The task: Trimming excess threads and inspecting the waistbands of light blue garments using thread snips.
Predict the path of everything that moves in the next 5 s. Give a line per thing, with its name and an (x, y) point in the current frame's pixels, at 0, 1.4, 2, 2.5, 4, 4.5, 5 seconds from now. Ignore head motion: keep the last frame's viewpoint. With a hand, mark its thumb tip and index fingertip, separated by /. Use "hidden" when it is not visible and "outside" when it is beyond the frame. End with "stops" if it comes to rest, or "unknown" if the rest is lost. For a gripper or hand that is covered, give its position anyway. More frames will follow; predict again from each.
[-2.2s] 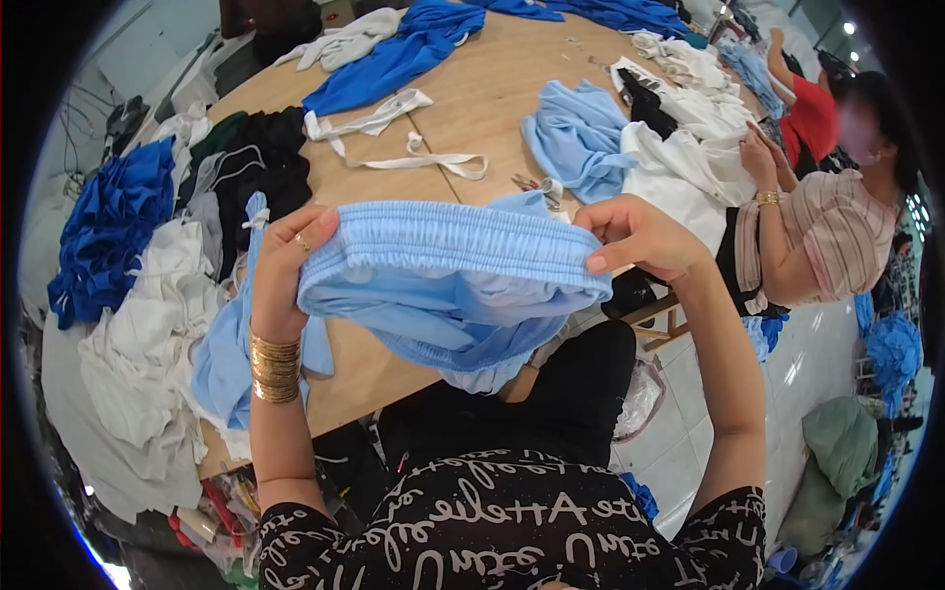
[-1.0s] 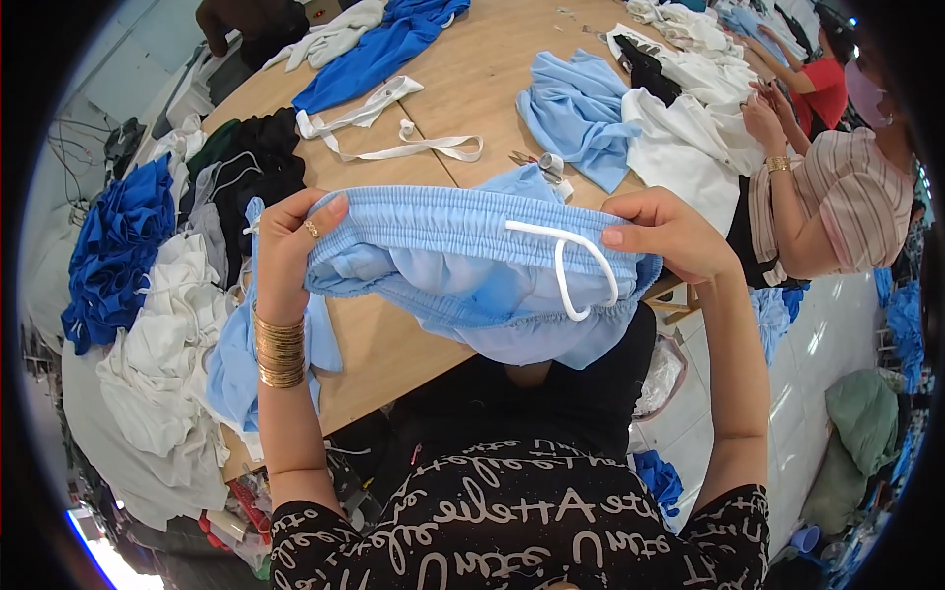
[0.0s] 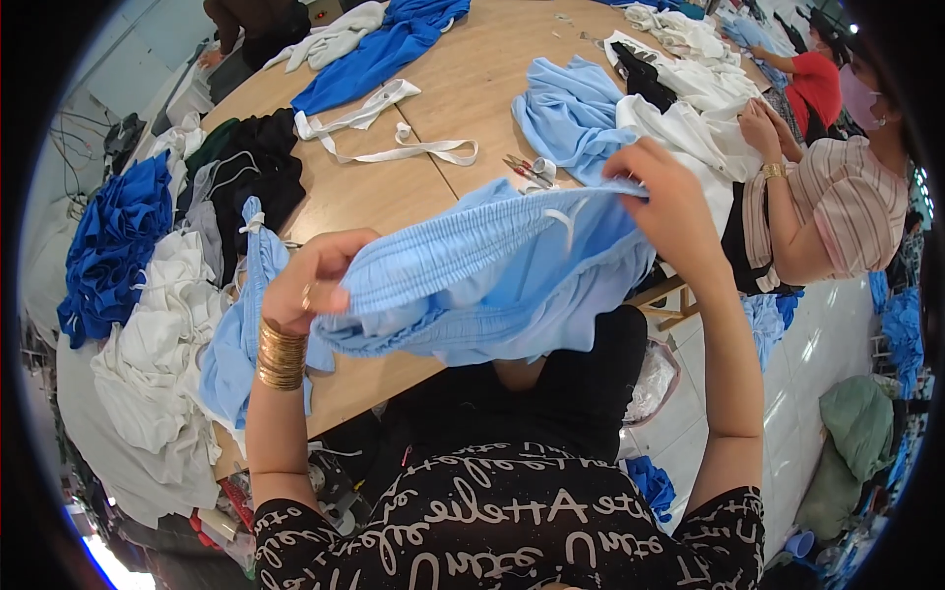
light blue drawstring shorts: (487, 273) (468, 267) (479, 270) (489, 270) stops
left hand: (352, 301)/(390, 259) (421, 221)/(446, 208) (513, 266)/(479, 220) (484, 261)/(484, 216) (467, 236)/(473, 223) (470, 212)/(478, 201) (437, 229)/(459, 224)
right hand: (624, 196)/(613, 177) (533, 268)/(526, 252) (523, 227)/(513, 223) (541, 214)/(517, 202) (623, 175)/(610, 186) (574, 174)/(559, 180) (594, 165)/(569, 177)

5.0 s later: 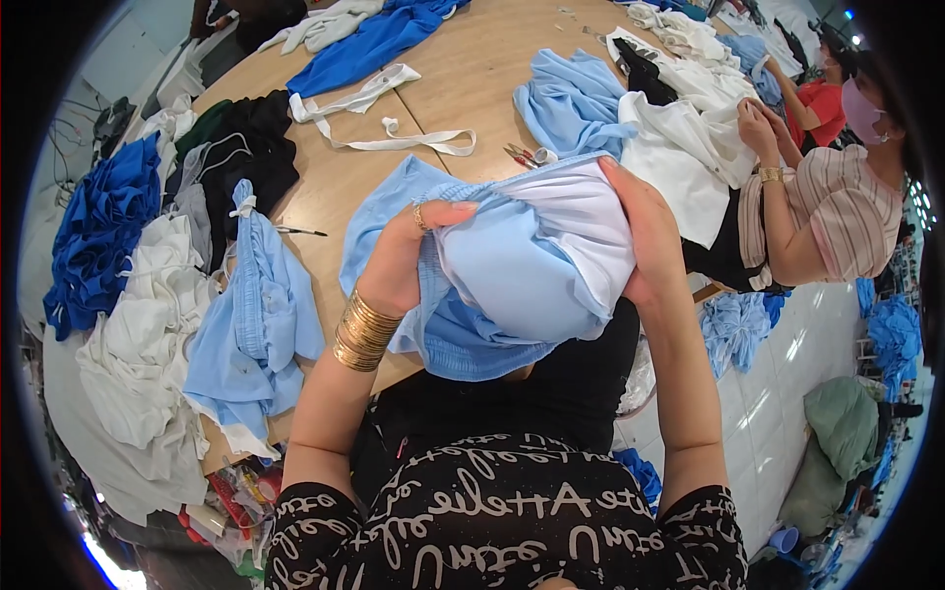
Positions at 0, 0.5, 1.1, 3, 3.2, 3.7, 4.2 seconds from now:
light blue drawstring shorts: (495, 265) (510, 244) (425, 272) (518, 273) (518, 270) (506, 282) (507, 285)
left hand: (446, 215)/(467, 211) (438, 214)/(444, 174) (402, 175)/(426, 190) (452, 202)/(467, 200) (445, 203)/(461, 201) (430, 180)/(455, 184) (424, 173)/(450, 197)
right hand: (608, 158)/(582, 169) (623, 145)/(607, 146) (451, 209)/(451, 155) (557, 213)/(557, 204) (570, 230)/(554, 209) (548, 267)/(525, 224) (547, 293)/(529, 251)

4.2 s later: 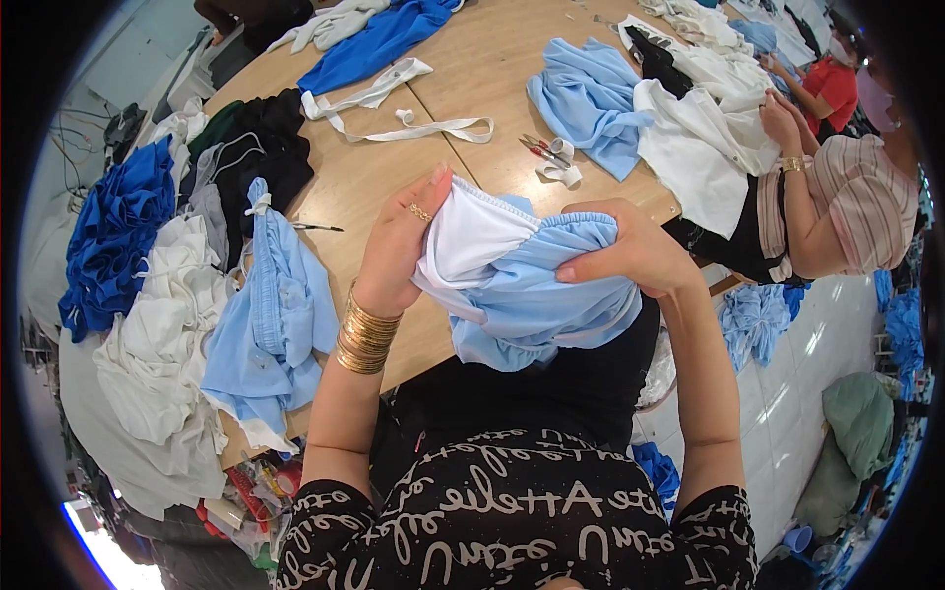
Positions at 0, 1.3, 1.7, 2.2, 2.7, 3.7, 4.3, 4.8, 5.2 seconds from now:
light blue drawstring shorts: (524, 277) (541, 300) (538, 303) (538, 299) (540, 302) (561, 299) (560, 291) (557, 299) (559, 303)
left hand: (437, 166)/(465, 189) (513, 295)/(510, 284) (527, 304)/(521, 297) (535, 314)/(530, 310) (535, 307)/(533, 311) (528, 294)/(520, 279) (491, 261)/(483, 247) (484, 263)/(478, 252) (490, 267)/(485, 261)
right hand: (565, 285)/(547, 243) (571, 284)/(572, 294) (569, 329)/(570, 316) (574, 342)/(572, 327) (576, 345)/(571, 328) (572, 289)/(572, 273) (545, 248)/(527, 224) (546, 258)/(524, 237) (551, 268)/(527, 252)

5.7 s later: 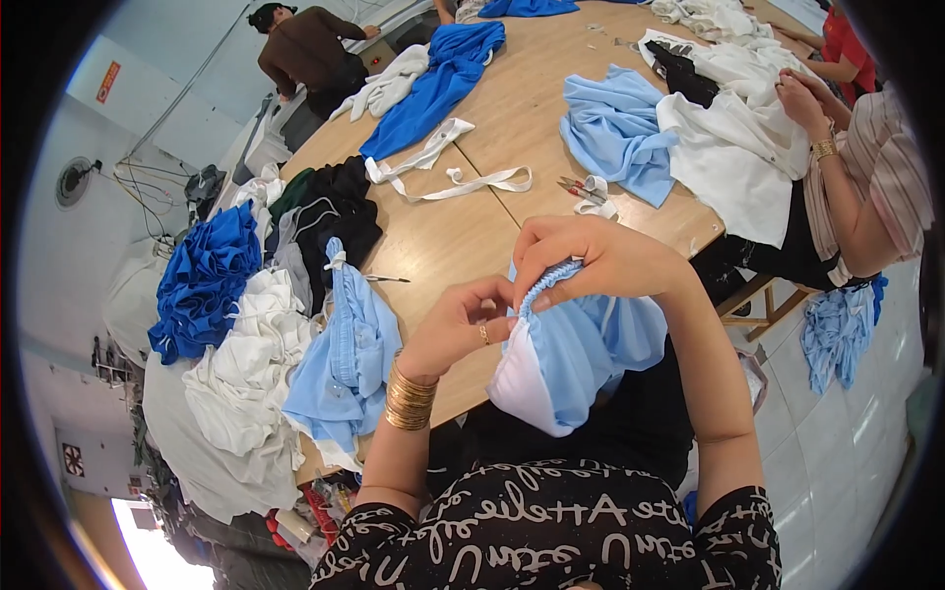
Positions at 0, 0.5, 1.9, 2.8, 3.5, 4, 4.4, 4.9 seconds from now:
light blue drawstring shorts: (564, 347) (559, 336) (554, 318) (550, 313) (548, 332) (544, 326) (549, 323) (553, 297)
red thread snips: (574, 189) (574, 189) (574, 189) (574, 189) (574, 189) (574, 189) (584, 185) (594, 170)
left hand: (516, 322)/(525, 298) (521, 301)/(533, 275) (520, 294)/(545, 275) (541, 310)/(563, 285) (531, 319)/(546, 285) (525, 308)/(526, 281) (528, 298)/(535, 276) (535, 235)/(552, 223)
right hand: (546, 314)/(526, 302) (548, 275)/(541, 250) (563, 333)/(574, 325) (556, 340)/(556, 327) (575, 342)/(580, 333) (614, 236)/(612, 228) (587, 190)/(593, 187) (582, 180)/(574, 176)

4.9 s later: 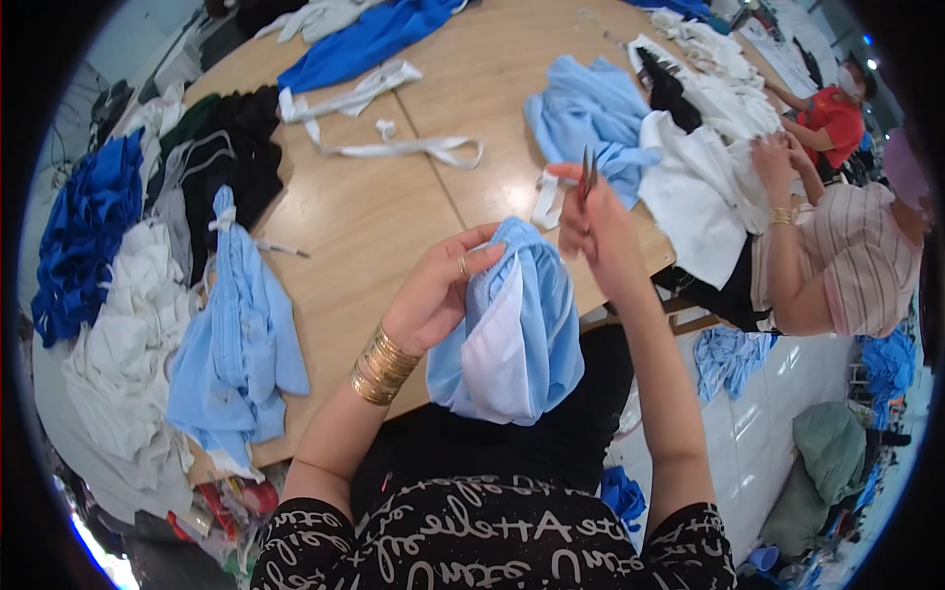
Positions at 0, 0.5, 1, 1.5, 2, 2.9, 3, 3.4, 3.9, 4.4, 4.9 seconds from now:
light blue drawstring shorts: (509, 324) (616, 273) (667, 267) (664, 255) (638, 251) (617, 264) (616, 265) (614, 264) (619, 271) (624, 278) (605, 280)
red thread snips: (586, 180) (699, 189) (723, 211) (741, 186) (724, 205) (692, 207) (693, 208) (689, 209) (697, 213) (695, 215) (646, 233)
left hand: (502, 246)/(519, 230) (654, 198)/(637, 183) (678, 176)/(673, 180) (705, 170)/(694, 171) (681, 165)/(677, 170) (650, 176)/(652, 180) (649, 177)/(652, 182) (642, 180)/(645, 184) (643, 186)/(647, 193) (651, 198)/(656, 205) (609, 202)/(613, 205)
right hand: (569, 188)/(553, 177) (678, 182)/(669, 193) (699, 209)/(694, 204) (720, 187)/(707, 180) (702, 187)/(708, 186) (673, 199)/(672, 199) (672, 200)/(672, 199) (668, 202)/(668, 201) (672, 210)/(677, 205) (675, 220)/(670, 215) (642, 225)/(643, 215)

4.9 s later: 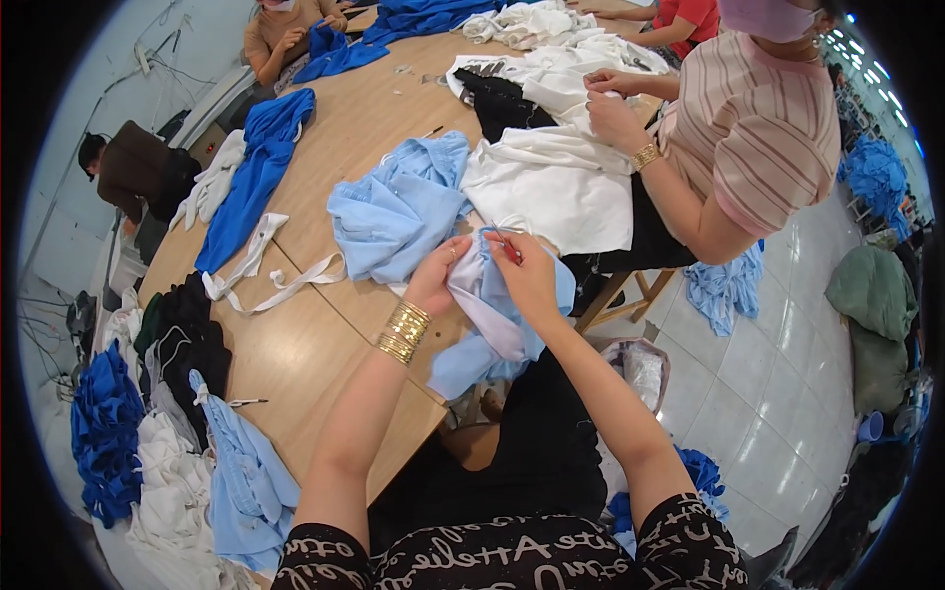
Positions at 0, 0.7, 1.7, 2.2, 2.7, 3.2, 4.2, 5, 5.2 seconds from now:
light blue drawstring shorts: (495, 310) (496, 316) (496, 316) (497, 310) (501, 310) (499, 314) (507, 325) stops
red thread snips: (506, 246) (497, 253) (499, 254) (500, 253) (498, 250) (496, 256) (557, 434) (556, 419) (554, 420)
left hand: (463, 239)/(471, 238) (460, 255)/(465, 256) (462, 258)/(466, 259) (462, 257)/(467, 257) (465, 258)/(468, 261) (462, 263)/(464, 264) (458, 263)/(466, 257) (451, 270)/(460, 265) (460, 278)/(463, 266)
right hand: (495, 243)/(494, 232) (482, 259)/(485, 243) (486, 262)/(485, 247) (486, 259)/(486, 246) (486, 252)/(487, 250) (482, 258)/(486, 257) (562, 433)/(553, 416) (559, 424)/(557, 413) (557, 424)/(556, 413)

